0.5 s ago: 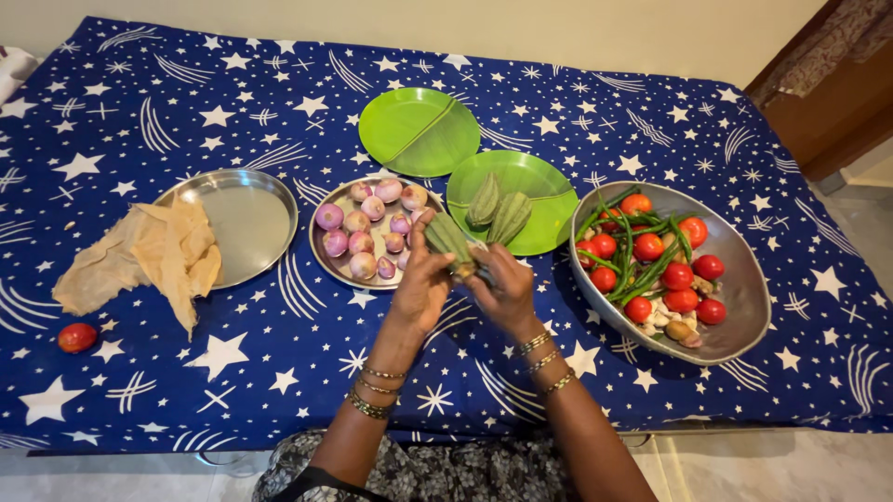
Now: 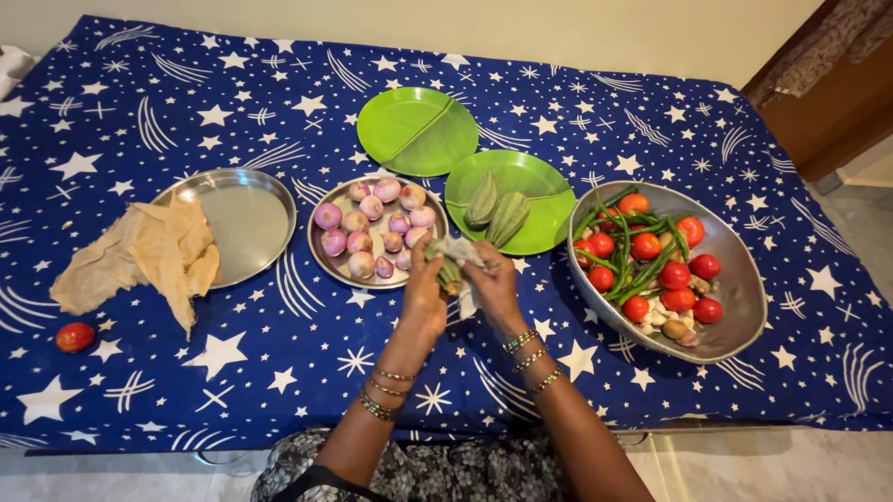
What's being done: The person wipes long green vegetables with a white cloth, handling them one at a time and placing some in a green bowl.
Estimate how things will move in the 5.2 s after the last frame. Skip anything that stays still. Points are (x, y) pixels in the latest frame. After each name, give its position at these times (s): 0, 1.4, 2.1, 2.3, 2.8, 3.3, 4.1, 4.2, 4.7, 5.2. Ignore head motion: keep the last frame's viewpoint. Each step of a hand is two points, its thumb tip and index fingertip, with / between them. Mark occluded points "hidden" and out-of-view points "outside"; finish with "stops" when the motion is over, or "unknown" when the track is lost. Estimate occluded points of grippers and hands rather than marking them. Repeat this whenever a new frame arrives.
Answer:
green ridge gourd: (445, 268) (454, 256) (474, 251) (487, 248) (432, 239) (438, 254) (461, 254) (458, 255) (443, 268) (446, 268)
small white cloth: (462, 255) (487, 275) (510, 259) (488, 286) (501, 246) (459, 269) (485, 235) (482, 235) (473, 240) (510, 231)
left hand: (440, 256)/(430, 231) (447, 249)/(455, 222) (470, 280)/(465, 218) (466, 279)/(477, 222) (443, 244)/(430, 215) (439, 240)/(444, 235) (475, 278)/(454, 232) (472, 281)/(452, 236) (446, 284)/(440, 238) (445, 290)/(446, 241)
right hand: (460, 262)/(459, 253) (490, 248)/(485, 236) (519, 236)/(515, 223) (495, 248)/(490, 232) (504, 238)/(503, 229) (465, 277)/(459, 263) (494, 257)/(483, 233) (490, 259)/(479, 233) (481, 262)/(472, 237) (511, 246)/(515, 215)

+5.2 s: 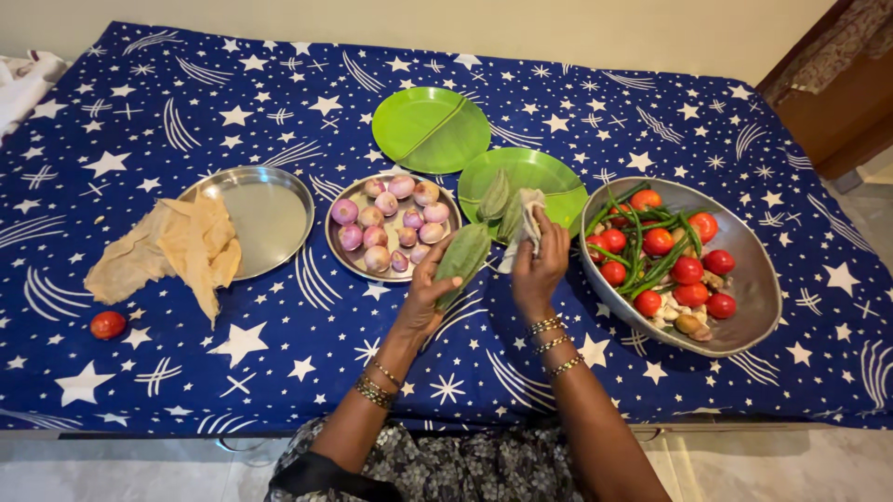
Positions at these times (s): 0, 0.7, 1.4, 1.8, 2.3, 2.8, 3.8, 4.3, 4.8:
green ridge gourd: (462, 261) (445, 248) (458, 276) (425, 249) (460, 272) (443, 249) (449, 290) (436, 271) (434, 276)
small white cloth: (525, 226) (448, 257) (462, 243) (409, 290) (525, 220) (427, 273) (453, 252) (425, 275) (456, 248)
left hand: (460, 281)/(462, 234) (427, 246)/(438, 224) (463, 269)/(461, 241) (407, 256)/(435, 246) (447, 255)/(458, 235) (413, 251)/(432, 242) (453, 264)/(453, 242) (423, 244)/(444, 241) (425, 248)/(437, 246)
right hand: (525, 241)/(531, 210) (459, 280)/(443, 262) (487, 260)/(478, 235) (428, 309)/(416, 291) (530, 240)/(528, 221) (447, 288)/(435, 270) (473, 268)/(463, 251) (445, 294)/(434, 276) (481, 266)/(468, 249)

